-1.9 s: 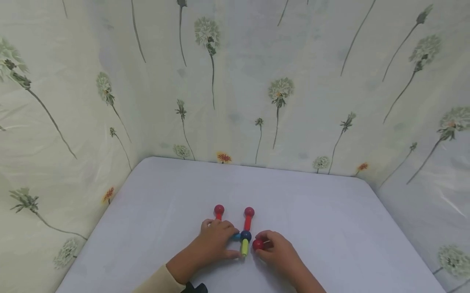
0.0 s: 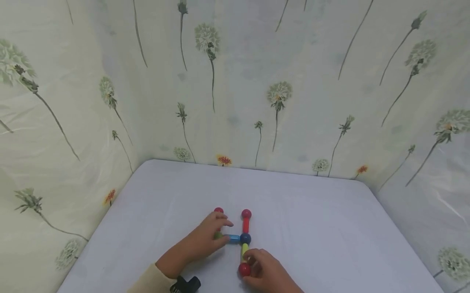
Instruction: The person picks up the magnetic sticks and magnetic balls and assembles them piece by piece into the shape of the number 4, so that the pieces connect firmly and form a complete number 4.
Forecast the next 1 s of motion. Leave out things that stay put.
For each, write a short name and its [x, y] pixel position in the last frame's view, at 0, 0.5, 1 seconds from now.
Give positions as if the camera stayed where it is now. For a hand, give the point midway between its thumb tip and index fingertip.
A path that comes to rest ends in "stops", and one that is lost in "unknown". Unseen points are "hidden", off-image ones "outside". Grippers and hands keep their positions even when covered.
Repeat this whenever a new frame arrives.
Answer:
left hand: [240, 228] [226, 222] [232, 234]
right hand: [251, 262] [260, 239] [249, 236]

